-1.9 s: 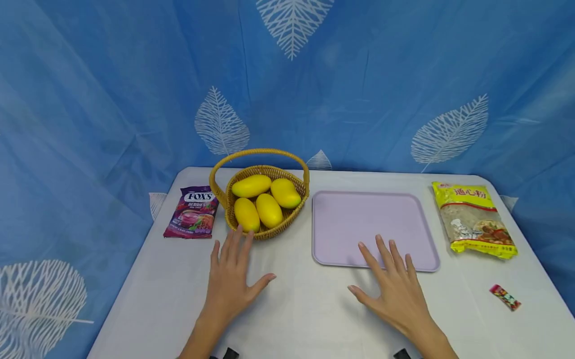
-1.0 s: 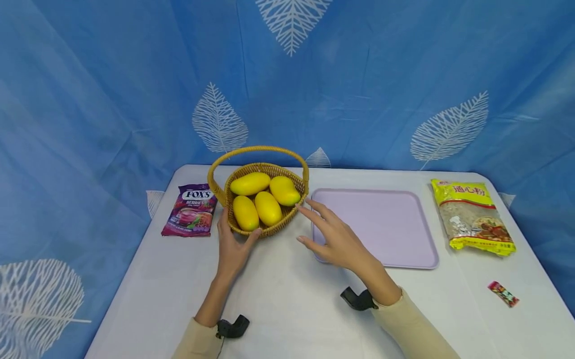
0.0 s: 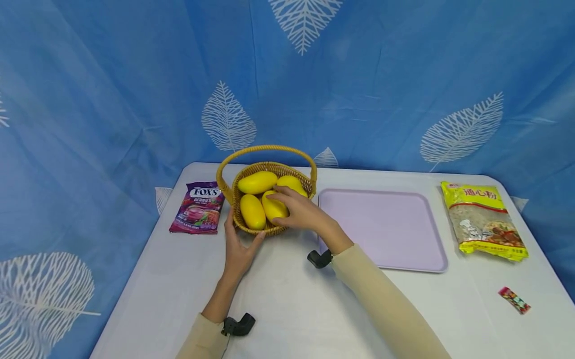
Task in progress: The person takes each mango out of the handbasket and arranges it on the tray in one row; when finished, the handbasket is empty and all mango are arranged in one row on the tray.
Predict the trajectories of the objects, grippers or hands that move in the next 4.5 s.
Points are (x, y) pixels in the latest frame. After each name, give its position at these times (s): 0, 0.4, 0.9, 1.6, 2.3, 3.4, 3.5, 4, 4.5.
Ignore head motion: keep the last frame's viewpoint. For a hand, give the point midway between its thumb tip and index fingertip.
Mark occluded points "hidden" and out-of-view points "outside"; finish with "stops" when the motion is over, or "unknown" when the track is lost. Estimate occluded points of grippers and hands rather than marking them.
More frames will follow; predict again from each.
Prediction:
yellow mango: (275, 207) (274, 208) (274, 206) (276, 201) (299, 189) (335, 203) (335, 204) stops
right hand: (271, 210) (269, 212) (270, 211) (272, 203) (301, 201) (335, 204) (334, 205) (336, 206) (339, 206)

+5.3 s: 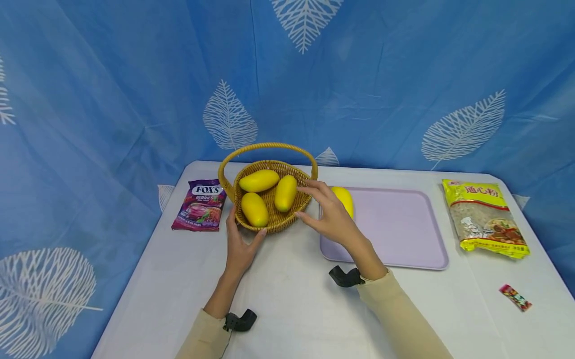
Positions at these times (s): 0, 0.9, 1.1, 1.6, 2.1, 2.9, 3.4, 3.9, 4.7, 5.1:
yellow mango: (286, 193) (284, 194) (284, 192) (285, 192) (284, 191) (275, 184) (316, 169) (359, 182) (366, 204) (366, 208)
right hand: (300, 202) (278, 197) (279, 197) (279, 196) (280, 196) (273, 195) (316, 184) (360, 191) (366, 210) (366, 213)

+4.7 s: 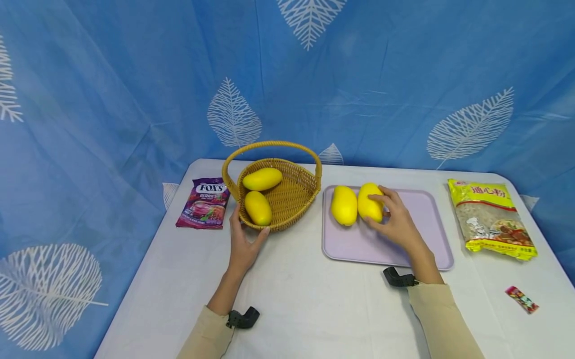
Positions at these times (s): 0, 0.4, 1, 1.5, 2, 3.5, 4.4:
right hand: (370, 209) (370, 212) (370, 214) (373, 214) (362, 204) (254, 207) (253, 212)

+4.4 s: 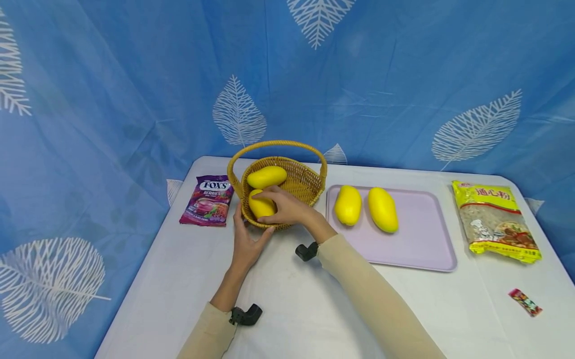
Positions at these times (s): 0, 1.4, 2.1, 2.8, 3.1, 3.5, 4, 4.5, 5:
yellow mango: (262, 205) (272, 197) (282, 190) (325, 178) (370, 169) (404, 178) (413, 197) (411, 206) (412, 210)
right hand: (257, 210) (267, 203) (281, 200) (325, 193) (370, 181) (405, 191) (412, 203) (410, 210) (411, 213)

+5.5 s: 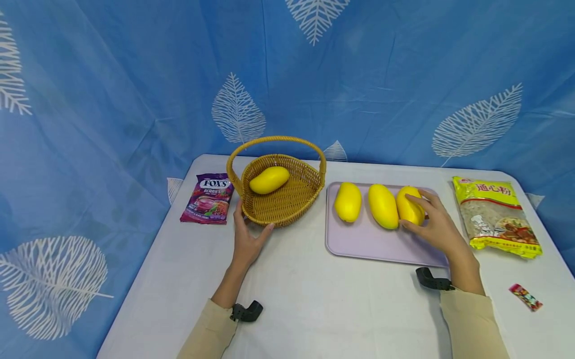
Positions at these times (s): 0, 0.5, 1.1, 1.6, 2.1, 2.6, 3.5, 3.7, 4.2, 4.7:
yellow mango: (270, 179) (270, 179) (270, 179) (270, 179) (270, 179) (270, 179) (267, 192) stops
right hand: (409, 210) (409, 210) (378, 195) (330, 203) (286, 199) (268, 186) (264, 200) stops

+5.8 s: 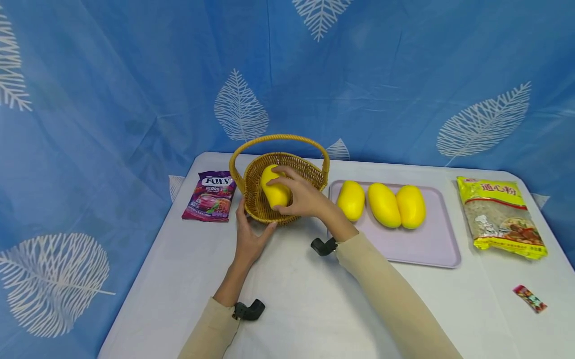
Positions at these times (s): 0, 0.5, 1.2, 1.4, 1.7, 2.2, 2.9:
yellow mango: (276, 187) (284, 184) (399, 156) (430, 167) (443, 192) (437, 206) (430, 210)
right hand: (272, 198) (282, 200) (399, 175) (426, 179) (440, 199) (433, 211) (426, 215)

